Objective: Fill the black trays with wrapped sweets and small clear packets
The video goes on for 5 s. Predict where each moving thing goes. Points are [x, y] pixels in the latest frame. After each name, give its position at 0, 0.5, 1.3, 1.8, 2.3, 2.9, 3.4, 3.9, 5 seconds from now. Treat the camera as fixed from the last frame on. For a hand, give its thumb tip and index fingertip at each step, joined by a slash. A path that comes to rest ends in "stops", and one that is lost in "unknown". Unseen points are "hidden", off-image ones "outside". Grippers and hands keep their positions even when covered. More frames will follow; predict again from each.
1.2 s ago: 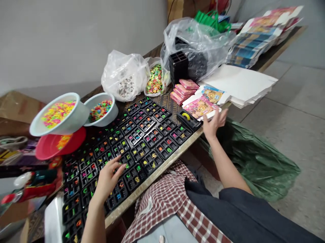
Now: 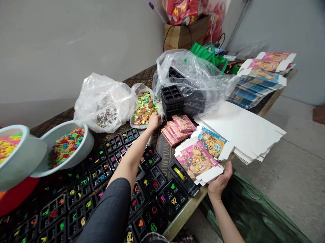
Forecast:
handful of wrapped sweets: hidden hidden hidden hidden hidden [149, 108] [140, 106] [144, 194] outside
left hand: [159, 119]/[161, 119] [152, 116]/[152, 117] [162, 123]/[161, 122] [152, 117]/[155, 116] [154, 117]/[143, 109] [147, 114]/[149, 106] [143, 106]/[141, 101] [146, 192]/[146, 179] outside/[131, 240]
right hand: [226, 177]/[229, 161] [224, 175]/[227, 161] [221, 172]/[225, 160] [220, 171]/[224, 160] [219, 170]/[222, 160] [218, 169]/[221, 160] [220, 171]/[221, 159] [158, 205]/[159, 184] outside

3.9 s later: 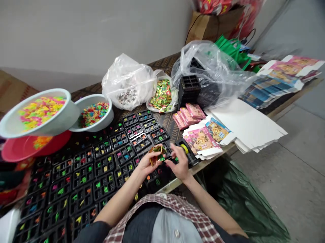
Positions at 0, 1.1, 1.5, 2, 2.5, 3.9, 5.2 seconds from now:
handful of wrapped sweets: [157, 153] [140, 197] [141, 196] [147, 196] [139, 190] [136, 184] [114, 179]
left hand: [160, 152]/[160, 144] [140, 189]/[144, 181] [144, 188]/[148, 184] [154, 190]/[155, 186] [142, 188]/[144, 179] [138, 177]/[142, 172] [117, 176]/[117, 168]
right hand: [169, 159]/[172, 146] [151, 187]/[148, 182] [176, 160]/[175, 159] [146, 183]/[148, 183] [150, 173]/[151, 172] [155, 149]/[154, 149] [142, 135]/[140, 136]

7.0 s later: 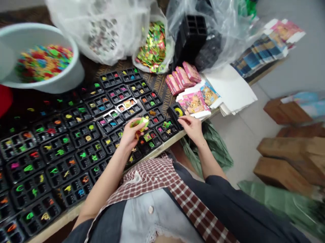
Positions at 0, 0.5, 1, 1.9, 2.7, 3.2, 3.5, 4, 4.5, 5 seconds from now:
handful of wrapped sweets: [141, 126] [164, 135] [134, 126] [126, 117] [122, 113] [110, 111] [105, 110] [98, 111] [99, 113] [101, 116]
green wrapped sweet: hidden [170, 132] [154, 95] hidden [150, 98] stops
yellow-green wrapped sweet: hidden hidden hidden [130, 106] [139, 87] stops
red wrapped sweet: hidden hidden hidden hidden hidden hidden [110, 99] [112, 76] [110, 78] [110, 78]
red wrapped sweet: hidden hidden hidden hidden hidden hidden hidden hidden [97, 106] [116, 93]
left hand: [147, 125]/[141, 121] [171, 135]/[165, 129] [131, 117]/[136, 115] [128, 111]/[127, 110] [125, 109]/[123, 106] [114, 109]/[111, 104] [106, 105]/[103, 104] [102, 106]/[98, 105] [103, 106]/[102, 108] [102, 111]/[101, 108]
right hand: [179, 120]/[177, 121] [169, 131]/[166, 129] [157, 94]/[156, 95] [129, 100]/[133, 102] [114, 105]/[117, 106] [128, 67]/[126, 69] [107, 96]/[107, 95] [109, 73]/[107, 72] [96, 107]/[95, 107] [113, 93]/[112, 89]

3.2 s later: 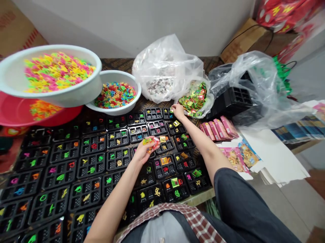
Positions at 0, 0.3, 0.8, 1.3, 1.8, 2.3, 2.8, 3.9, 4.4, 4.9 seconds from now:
handful of wrapped sweets: [151, 143] [147, 141] [141, 140] [140, 141] [142, 144] [139, 147] [129, 146] [123, 164] [121, 185] hidden
red wrapped sweet: hidden [151, 129] [156, 109] stops
red wrapped sweet: hidden hidden hidden [143, 136] [157, 124] [160, 125] stops
left hand: [156, 142]/[153, 137] [151, 137]/[147, 135] [146, 137]/[142, 134] [147, 137]/[144, 136] [144, 140]/[144, 137] [141, 144]/[138, 140] [133, 140]/[131, 139] [125, 161]/[124, 159] [121, 179]/[123, 176] [131, 194]/[133, 186]
right hand: [172, 106]/[170, 107] [151, 127]/[151, 126] [156, 107]/[154, 106] [141, 136]/[139, 134] [154, 124]/[154, 120] [140, 125]/[139, 124] [131, 130]/[130, 133] [139, 148]/[139, 146] [142, 166]/[141, 165] [144, 192]/[140, 186]

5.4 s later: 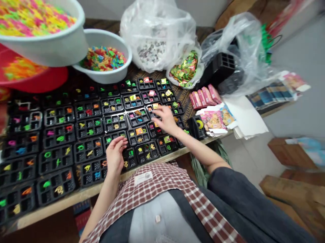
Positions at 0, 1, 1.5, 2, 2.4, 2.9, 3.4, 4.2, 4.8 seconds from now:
handful of wrapped sweets: hidden [189, 67] [145, 111] [110, 143] [108, 150] [102, 159] [109, 159] [110, 157] [103, 138]
left hand: [124, 139]/[123, 137] [117, 131]/[115, 131] [135, 121]/[132, 118] [108, 138]/[108, 135] [104, 145]/[105, 140] [101, 150]/[103, 148] [111, 153]/[113, 149] [113, 151]/[113, 148] [102, 133]/[100, 129]
right hand: [152, 118]/[151, 113] [183, 73]/[183, 70] [147, 115]/[142, 112] [115, 143]/[102, 139] [108, 137]/[107, 138] [107, 139]/[108, 137] [105, 148]/[106, 148] [108, 148]/[109, 148] [114, 116]/[113, 116]

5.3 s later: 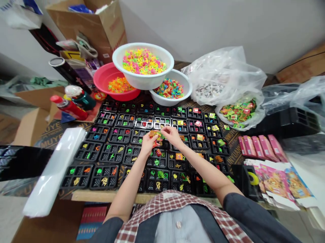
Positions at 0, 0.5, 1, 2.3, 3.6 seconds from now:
handful of wrapped sweets: [156, 138] [148, 137] [148, 137] [138, 136] [127, 142]
left hand: [161, 134]/[158, 131] [153, 131]/[150, 131] [149, 130]/[149, 130] [138, 129]/[136, 131] [126, 140]/[124, 135]
right hand: [161, 131]/[161, 132] [160, 119]/[160, 117] [167, 107]/[166, 108] [140, 110]/[141, 109] [142, 132]/[141, 130]

